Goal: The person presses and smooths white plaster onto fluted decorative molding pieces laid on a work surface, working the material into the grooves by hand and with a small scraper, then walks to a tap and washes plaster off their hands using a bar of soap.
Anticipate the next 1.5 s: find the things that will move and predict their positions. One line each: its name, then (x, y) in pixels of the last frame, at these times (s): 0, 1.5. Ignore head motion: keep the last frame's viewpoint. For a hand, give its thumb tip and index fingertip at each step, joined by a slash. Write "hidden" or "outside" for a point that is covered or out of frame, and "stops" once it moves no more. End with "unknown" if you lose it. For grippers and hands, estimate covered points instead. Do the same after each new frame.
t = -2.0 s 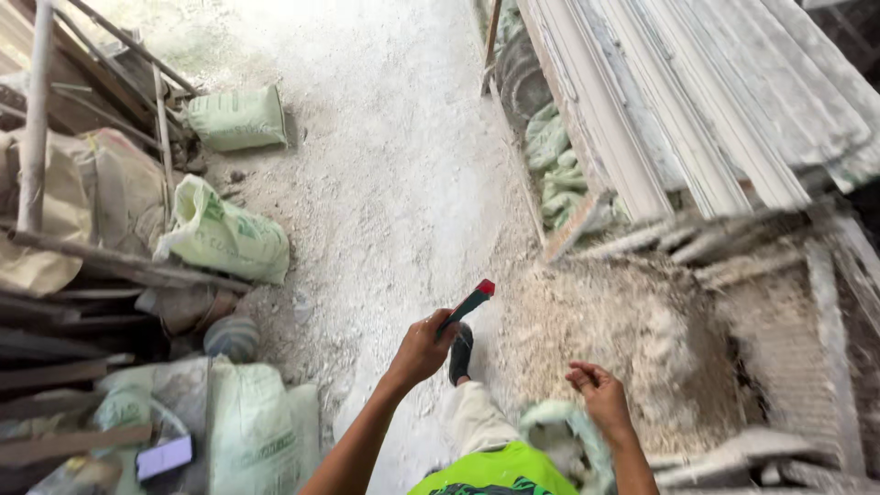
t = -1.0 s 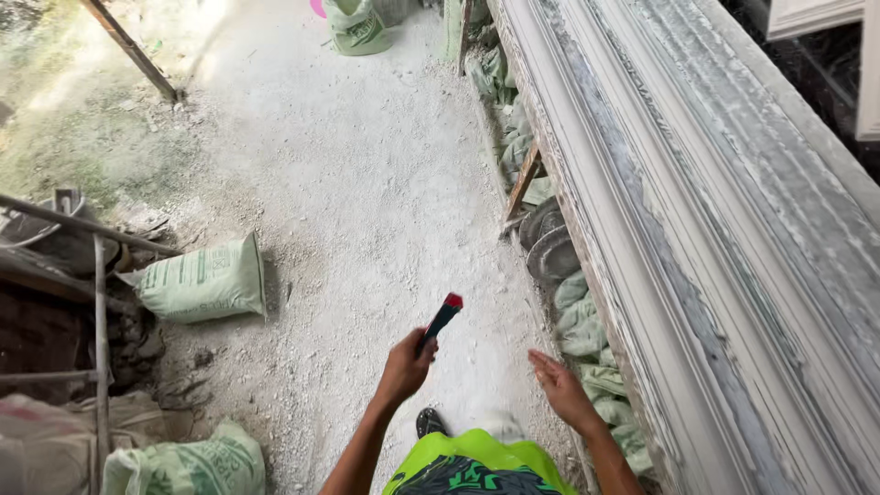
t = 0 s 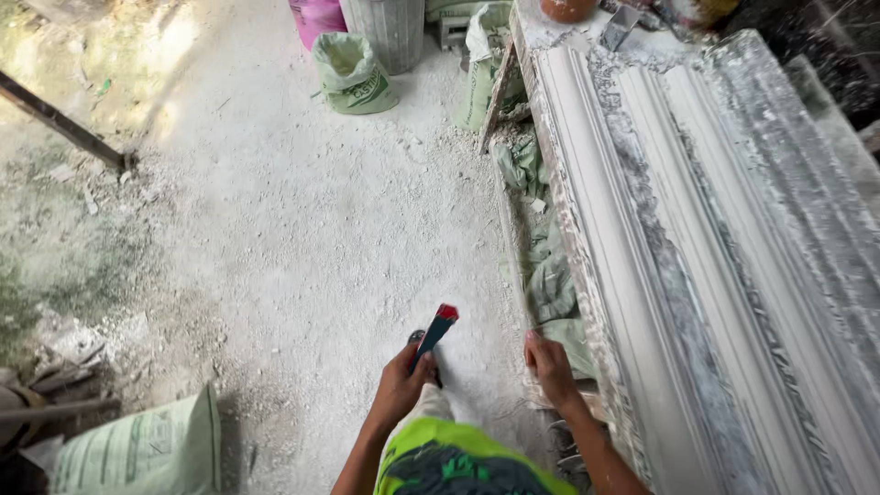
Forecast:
blue scraper tool with red tip: (435, 334) (482, 71)
left hand: (429, 347)/(432, 343) (471, 45)/(466, 56)
right hand: (530, 332)/(529, 363) (503, 86)/(500, 92)

